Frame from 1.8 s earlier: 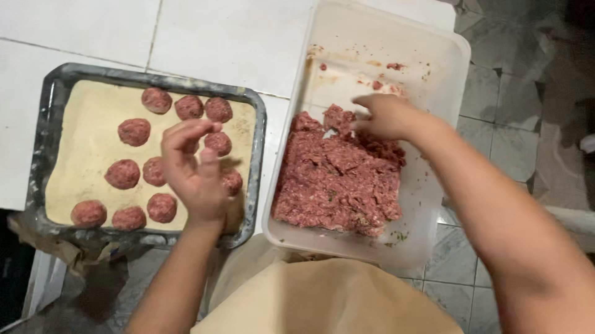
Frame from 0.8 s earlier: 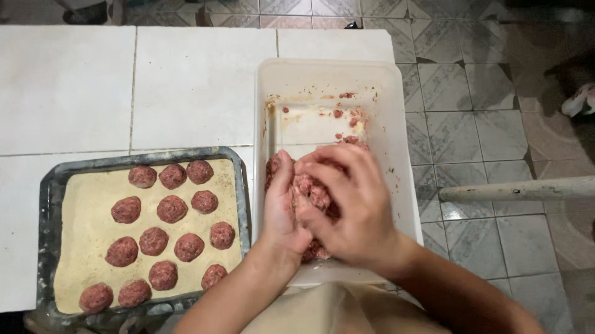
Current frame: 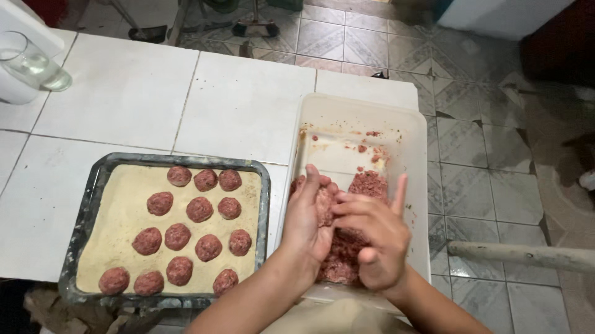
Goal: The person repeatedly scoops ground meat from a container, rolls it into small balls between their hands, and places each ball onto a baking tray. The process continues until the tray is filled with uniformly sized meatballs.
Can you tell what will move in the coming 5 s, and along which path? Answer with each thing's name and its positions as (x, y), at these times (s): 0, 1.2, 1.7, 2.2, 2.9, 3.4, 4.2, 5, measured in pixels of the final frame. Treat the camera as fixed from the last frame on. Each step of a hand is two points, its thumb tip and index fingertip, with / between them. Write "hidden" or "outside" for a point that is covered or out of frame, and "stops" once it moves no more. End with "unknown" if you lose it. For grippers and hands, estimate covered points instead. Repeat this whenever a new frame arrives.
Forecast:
raw meatball: (323, 204) (316, 215) (344, 223) (335, 220) (316, 209) (340, 210) (322, 222) (318, 225)
left hand: (308, 167)/(327, 183) (294, 168)/(317, 191) (291, 169)/(332, 168) (290, 187)/(358, 180) (296, 168)/(321, 193) (280, 162)/(326, 162) (286, 171)/(309, 191) (283, 175)/(314, 186)
right hand: (371, 258)/(331, 227) (346, 266)/(332, 219) (306, 241)/(324, 220) (330, 261)/(343, 191) (364, 242)/(346, 212) (327, 249)/(317, 201) (291, 240)/(304, 218) (289, 267)/(292, 222)

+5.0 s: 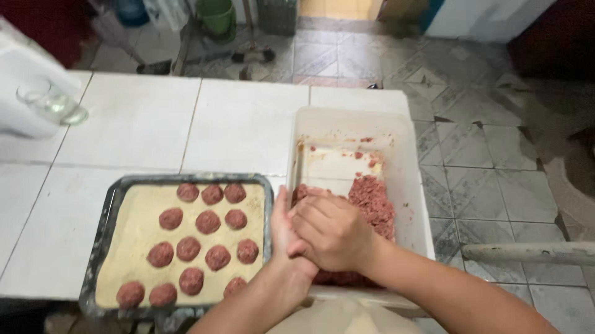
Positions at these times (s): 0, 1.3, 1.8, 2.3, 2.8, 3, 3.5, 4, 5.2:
raw meatball: (316, 227) (108, 273) stops
raw meatball: hidden hidden (307, 196) (314, 200) (320, 205) (326, 202) (325, 189) (330, 193) (351, 241)
left hand: (281, 184)/(310, 192) (66, 281)/(65, 273) (236, 204)/(233, 195) (243, 207)/(245, 205) (237, 214)/(241, 212) (238, 217)/(241, 213) (248, 215)/(251, 212) (256, 216)/(259, 213) (301, 192)/(340, 188)
right hand: (287, 260)/(289, 224) (402, 196)/(392, 182) (301, 198)/(300, 190) (313, 219)/(303, 197) (330, 213)/(314, 208) (339, 208)/(320, 206) (327, 209)/(319, 193) (335, 212)/(324, 201) (321, 259)/(336, 243)

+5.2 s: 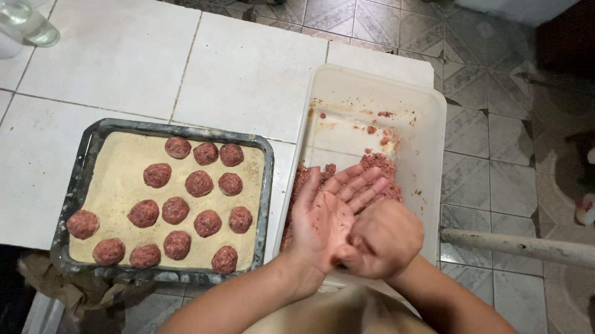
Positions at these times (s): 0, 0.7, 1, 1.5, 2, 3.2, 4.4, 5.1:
raw meatball: (374, 239) (345, 225) (386, 236) (345, 215) (321, 200) (322, 201) hidden (99, 198)
left hand: (315, 169)/(360, 171) (302, 163)/(379, 157) (303, 162)/(357, 158) (298, 153)/(383, 157) (298, 154)/(327, 176) (284, 152)/(335, 165) (86, 161)/(85, 164) (342, 217)/(343, 205)
right hand: (339, 258)/(352, 236) (326, 268)/(328, 203) (344, 276)/(360, 212) (322, 268)/(335, 192) (336, 276)/(333, 229) (324, 232)/(315, 189) (467, 168)/(454, 155) (350, 205)/(343, 203)

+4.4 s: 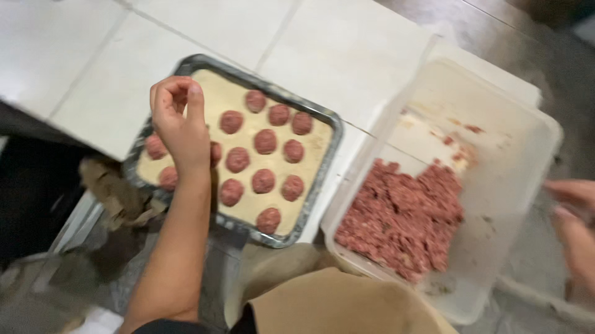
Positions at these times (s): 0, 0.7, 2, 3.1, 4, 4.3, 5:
raw meatball: hidden hidden hidden (414, 224) (442, 222) (473, 245) (429, 223)
left hand: (195, 83)/(192, 86) (404, 212)/(408, 200) (416, 199)/(427, 187) (418, 206)/(433, 191) (410, 155)/(489, 177) (414, 159)/(461, 180) (400, 151)/(473, 155)
right hand: (563, 204)/(552, 186) (405, 204)/(397, 199) (397, 175)/(406, 176) (413, 253)/(405, 230) (407, 230)/(419, 199) (448, 264)/(441, 240) (421, 248)/(409, 205)

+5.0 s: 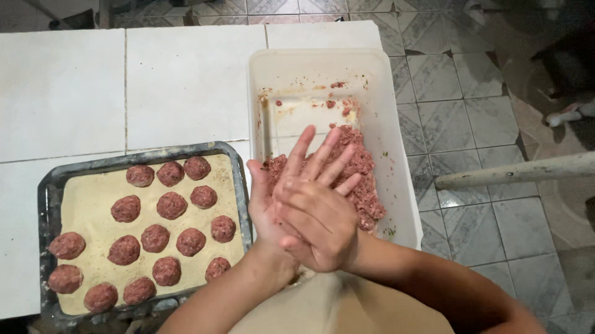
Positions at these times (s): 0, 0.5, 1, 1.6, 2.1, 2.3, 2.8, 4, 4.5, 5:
raw meatball: (302, 212) (276, 165) (278, 179) (274, 181) (273, 174) (275, 175) (280, 172) (288, 179) (288, 177) (339, 227)
left hand: (249, 163)/(313, 127) (249, 123)/(270, 137) (243, 141)/(298, 145) (249, 147)/(288, 150) (250, 139)/(286, 144) (254, 141)/(288, 146) (259, 136)/(297, 139) (267, 145)/(283, 153) (249, 136)/(308, 140) (256, 150)/(305, 132)
right hand: (285, 249)/(275, 208) (340, 119)/(328, 124) (338, 186)/(339, 188) (328, 173)/(322, 175) (335, 167)/(330, 163) (345, 167)/(342, 159) (320, 142)/(316, 127) (330, 158)/(329, 148) (345, 170)/(333, 161) (311, 246)/(317, 227)

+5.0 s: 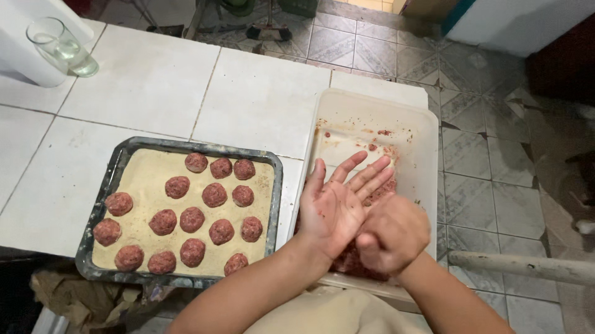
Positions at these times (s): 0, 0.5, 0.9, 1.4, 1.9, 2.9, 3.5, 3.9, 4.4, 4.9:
raw meatball: (386, 234) (338, 195) (372, 202) (330, 200) (326, 197) (337, 209) (335, 208) (339, 211) (130, 169) hidden
left hand: (321, 160)/(364, 157) (309, 151)/(361, 155) (289, 153)/(338, 143) (289, 155)/(374, 167) (300, 158)/(338, 173) (304, 162)/(336, 180) (304, 164)/(333, 178) (310, 164)/(334, 178) (94, 156)/(135, 152) (148, 142)/(146, 141)
right hand: (363, 239)/(362, 233) (368, 224)/(362, 173) (350, 243)/(355, 188) (350, 240)/(362, 172) (323, 243)/(322, 204) (320, 233)/(320, 196) (309, 234)/(317, 205) (308, 232)/(320, 205) unknown

